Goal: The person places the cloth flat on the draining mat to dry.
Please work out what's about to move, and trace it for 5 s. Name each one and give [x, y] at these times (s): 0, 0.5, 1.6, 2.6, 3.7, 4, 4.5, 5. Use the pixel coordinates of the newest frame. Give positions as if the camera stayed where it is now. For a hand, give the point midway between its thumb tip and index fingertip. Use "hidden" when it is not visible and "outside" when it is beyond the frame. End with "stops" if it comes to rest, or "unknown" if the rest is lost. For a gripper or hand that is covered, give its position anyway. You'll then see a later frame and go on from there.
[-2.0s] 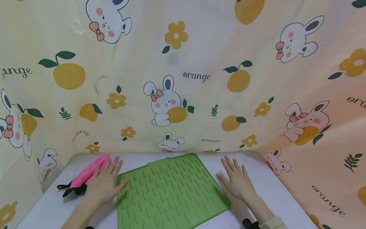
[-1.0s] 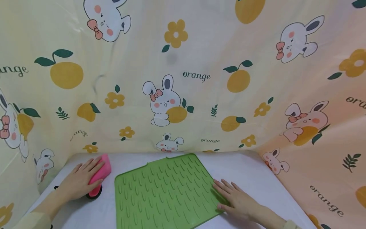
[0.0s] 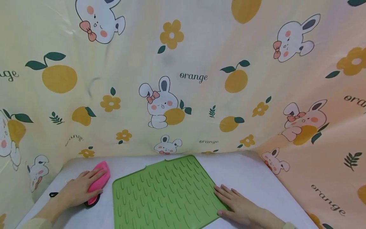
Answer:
pink cloth with black trim: [98, 182] [98, 182] [104, 175] [153, 175] [165, 185] [165, 184] [155, 183] [158, 181]
left hand: [109, 180] [109, 180] [109, 170] [161, 171] [176, 183] [175, 180] [157, 171] [154, 187]

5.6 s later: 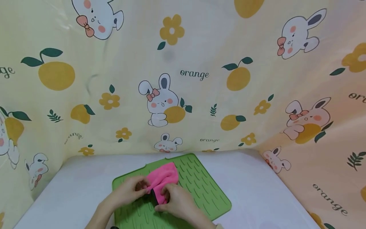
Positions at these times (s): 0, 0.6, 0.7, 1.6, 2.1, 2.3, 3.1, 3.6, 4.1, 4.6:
pink cloth with black trim: [161, 179] [161, 178] [161, 178] [162, 177] [164, 176] [165, 177] [165, 188] [167, 194] [165, 196] [165, 197]
left hand: [153, 189] [153, 188] [153, 187] [152, 185] [155, 186] [156, 189] [158, 210] [158, 221] outside [155, 217]

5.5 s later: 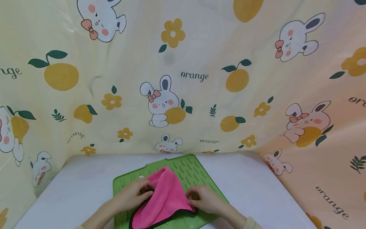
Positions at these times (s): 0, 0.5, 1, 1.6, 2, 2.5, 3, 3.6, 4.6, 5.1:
pink cloth with black trim: [164, 198] [164, 198] [165, 197] [168, 196] [169, 198] [170, 198] [170, 199] [170, 198] [170, 203] [170, 202]
left hand: [158, 191] [154, 191] [143, 187] [131, 196] [132, 197] [139, 203] [157, 223] outside outside unknown
right hand: [189, 200] [191, 200] [198, 186] [214, 180] [213, 197] [214, 198] [214, 201] [214, 203] [215, 203] [215, 206]

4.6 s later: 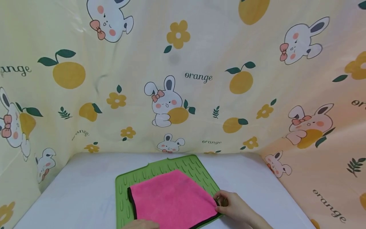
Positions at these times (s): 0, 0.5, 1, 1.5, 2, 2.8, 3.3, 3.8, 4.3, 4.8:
right hand: [217, 203] [216, 205] [215, 198] [199, 178] [186, 171] [183, 172] [185, 184] [183, 201] [179, 190] [171, 177]

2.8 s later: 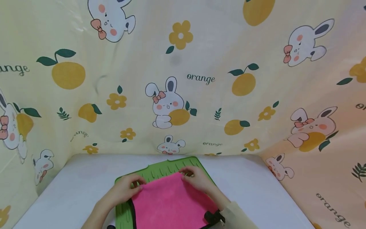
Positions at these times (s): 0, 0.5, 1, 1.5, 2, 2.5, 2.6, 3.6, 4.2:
pink cloth with black trim: [172, 203] [173, 207] [171, 211] [173, 208] [172, 209] [170, 209] [170, 209] [172, 202] [170, 196]
left hand: [148, 185] [147, 198] [148, 213] [146, 200] [138, 189] [137, 196] [137, 197] [137, 181] [136, 175]
right hand: [184, 174] [186, 187] [184, 204] [180, 193] [172, 180] [166, 183] [166, 183] [185, 160] [194, 155]

